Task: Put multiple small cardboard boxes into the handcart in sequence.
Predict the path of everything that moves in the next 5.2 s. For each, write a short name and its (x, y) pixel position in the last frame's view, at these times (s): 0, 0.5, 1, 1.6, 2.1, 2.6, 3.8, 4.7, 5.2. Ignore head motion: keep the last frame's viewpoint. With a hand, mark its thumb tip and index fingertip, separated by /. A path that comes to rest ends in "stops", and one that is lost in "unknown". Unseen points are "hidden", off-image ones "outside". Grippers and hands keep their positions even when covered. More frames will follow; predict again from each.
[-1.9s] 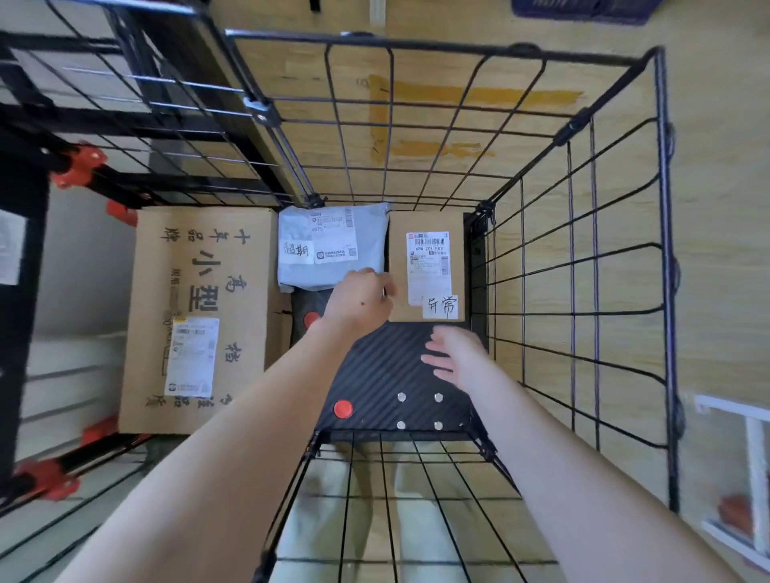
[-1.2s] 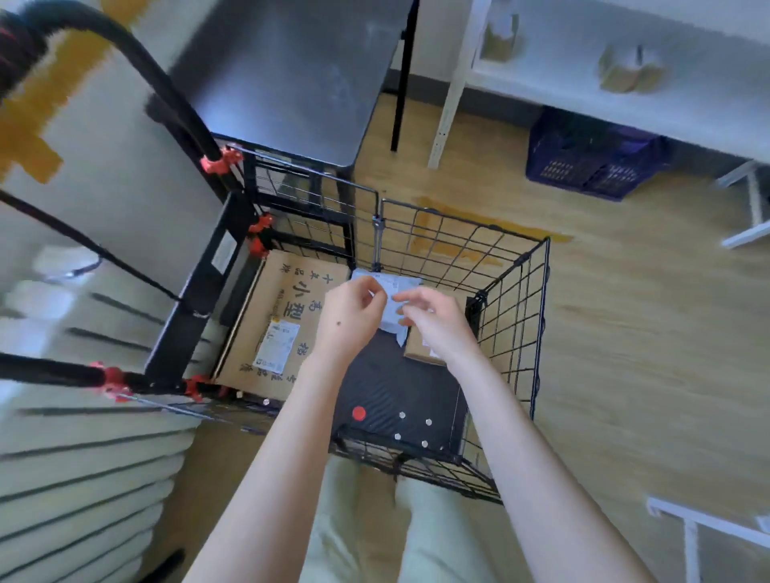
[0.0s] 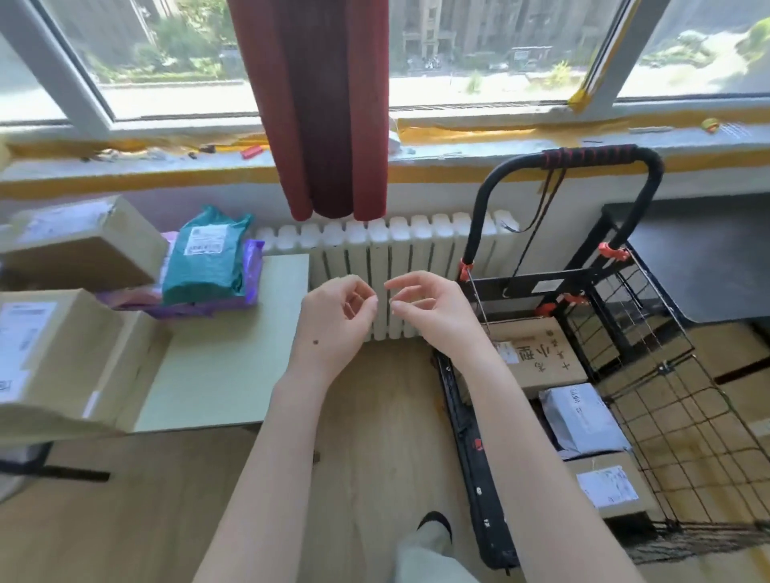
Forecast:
small cardboard box with blue-striped label: hidden outside outside outside outside outside outside outside (187, 367)
left hand: (375, 298)/(375, 303) (31, 432)/(34, 445) outside outside outside outside outside outside (106, 349)/(151, 354)
right hand: (391, 299)/(385, 284) (69, 426)/(54, 404) outside outside outside outside outside outside outside/(204, 494)

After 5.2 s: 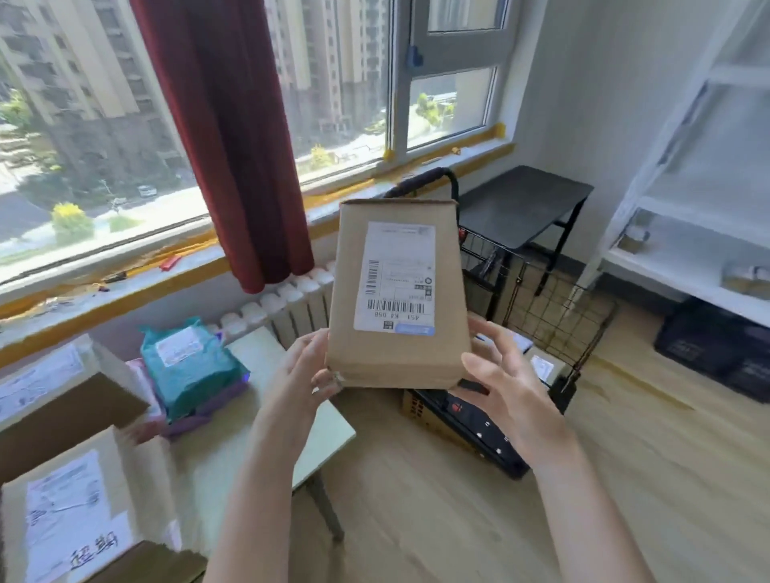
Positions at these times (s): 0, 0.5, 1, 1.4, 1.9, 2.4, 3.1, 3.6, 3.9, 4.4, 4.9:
small cardboard box with blue-striped label: (398, 292) (471, 268) (534, 270) (538, 318) (512, 379) (510, 406) (511, 406) (506, 409) stops
gray-blue plastic mailer parcel: (517, 343) (517, 343) (517, 343) (517, 343) (517, 343) (517, 343) (517, 343) (501, 342) stops
left hand: (330, 326)/(341, 330) (431, 287)/(426, 292) (508, 269)/(508, 259) (525, 298)/(526, 302) (509, 362)/(503, 361) (503, 387)/(498, 387) (496, 365)/(493, 363) (485, 342)/(482, 341) (487, 337)/(490, 335) (480, 340)/(483, 338) (480, 336)/(482, 336)
right hand: (464, 363)/(456, 322) (500, 312)/(506, 292) (539, 292)/(555, 286) (544, 321)/(557, 328) (531, 370)/(527, 388) (529, 395)/(528, 413) (524, 396)/(531, 396) (507, 354)/(508, 352) stops

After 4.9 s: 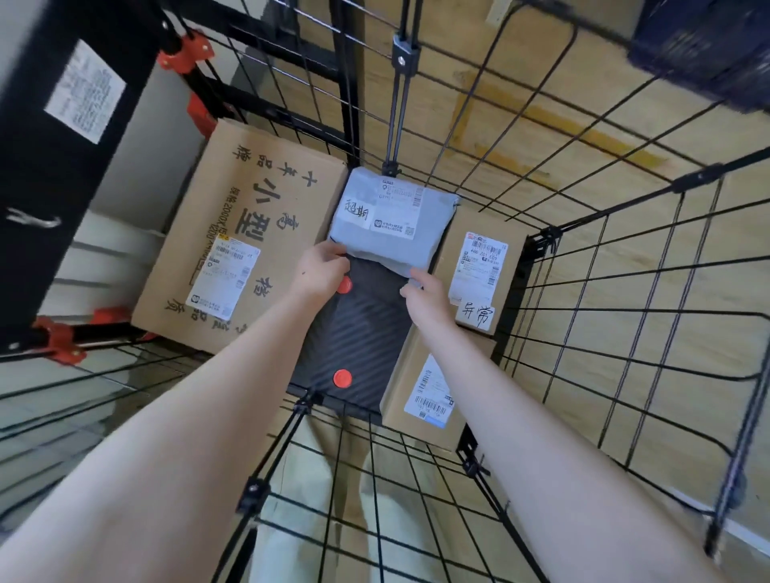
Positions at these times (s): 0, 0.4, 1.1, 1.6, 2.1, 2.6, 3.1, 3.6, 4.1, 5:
left hand: (339, 266)/(346, 251) (233, 327)/(244, 316) unknown
right hand: (407, 292)/(408, 271) (386, 354)/(359, 320) unknown

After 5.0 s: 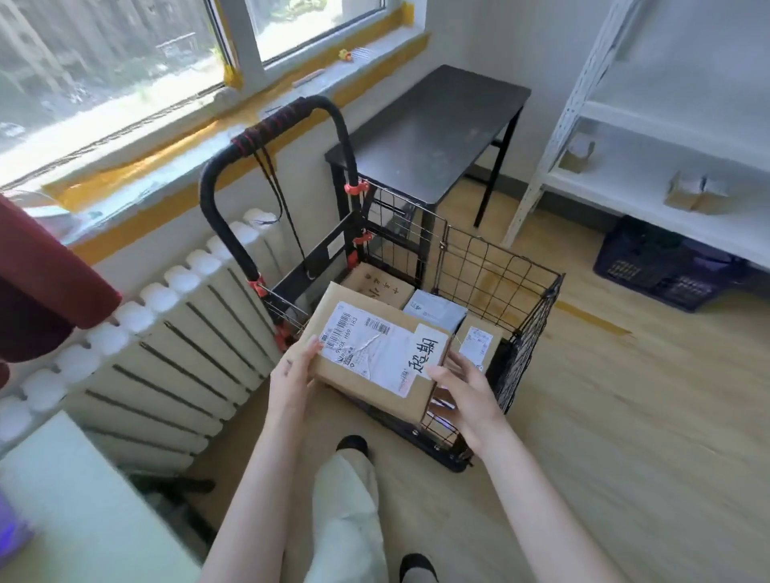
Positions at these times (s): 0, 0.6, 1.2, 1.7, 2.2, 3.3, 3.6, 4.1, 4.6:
small cardboard box with black handwritten sticker: (374, 351) (399, 298) (413, 348) stops
left hand: (321, 339)/(323, 339) (366, 277)/(364, 280) (388, 337)/(386, 338) (398, 338)/(393, 328) (395, 344)/(401, 331) (395, 250)/(395, 248) (361, 213)/(360, 209) (226, 222)/(227, 213) (25, 536)/(3, 550)
right hand: (425, 370)/(430, 350) (431, 303)/(435, 299) (435, 351)/(438, 350) (437, 350)/(444, 346) (438, 352)/(447, 340) (448, 257)/(445, 254) (408, 214)/(405, 215) (272, 198)/(265, 187) (68, 502)/(38, 486)

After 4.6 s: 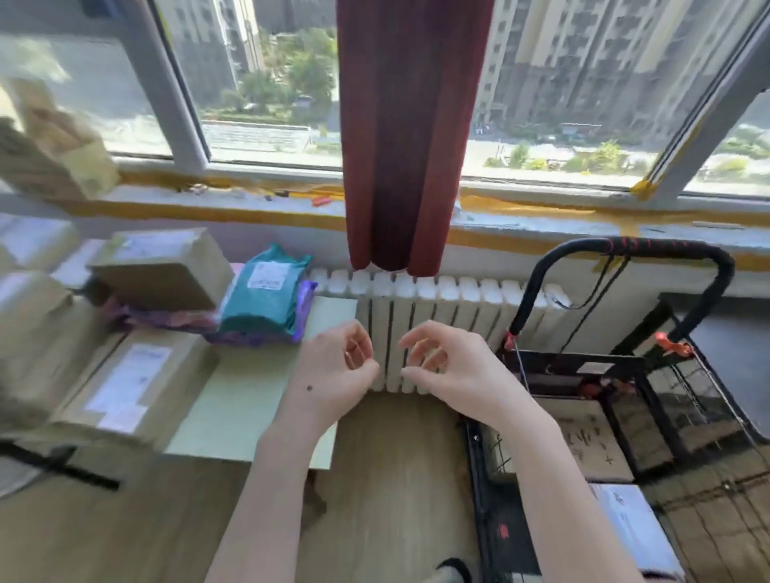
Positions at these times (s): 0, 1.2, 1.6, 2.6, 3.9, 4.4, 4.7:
small cardboard box with red handwritten sticker: (135, 387) (135, 387) (134, 378) (152, 389) (384, 430) (529, 459) (575, 440)
left hand: (372, 361)/(373, 360) (68, 436)/(82, 409) (75, 437)/(79, 411) (82, 420)/(87, 401) (318, 479)/(336, 433) (496, 538)/(456, 463) (541, 503)/(498, 431)
right hand: (400, 368)/(398, 347) (95, 427)/(103, 396) (105, 428)/(125, 394) (167, 426)/(176, 415) (439, 526)/(457, 483) (544, 572)/(560, 559) (579, 521)/(612, 528)

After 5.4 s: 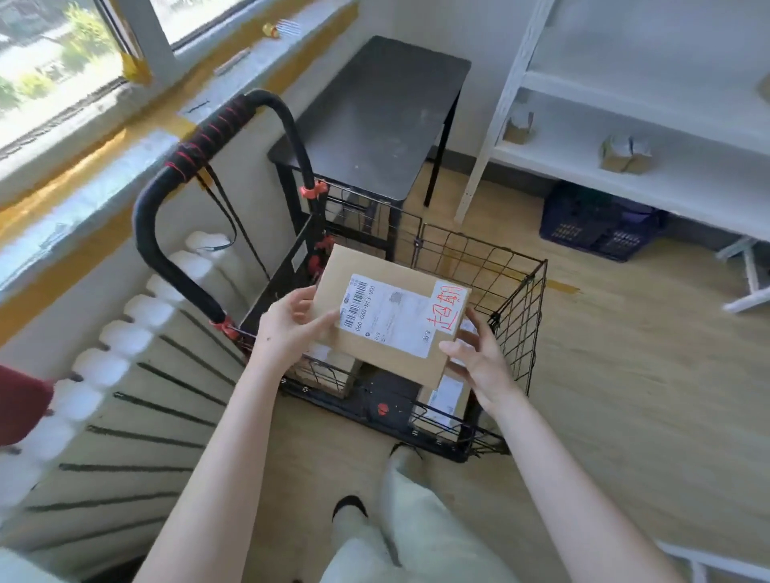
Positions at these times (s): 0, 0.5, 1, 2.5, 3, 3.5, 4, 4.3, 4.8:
small cardboard box with red handwritten sticker: (389, 315) (407, 317) (394, 364) (386, 387) stops
left hand: (340, 311)/(320, 287) (383, 306)/(362, 294) (379, 348)/(358, 339) (369, 375)/(369, 368) (369, 345)/(369, 347) (388, 311)/(392, 314) (332, 312)/(334, 313) (255, 435)/(256, 440) outside
right hand: (439, 347)/(454, 306) (436, 335)/(453, 317) (419, 372)/(429, 361) (404, 397)/(426, 382) (432, 369)/(426, 365) (448, 319)/(442, 310) (399, 320)/(387, 315) (345, 381)/(328, 373) outside

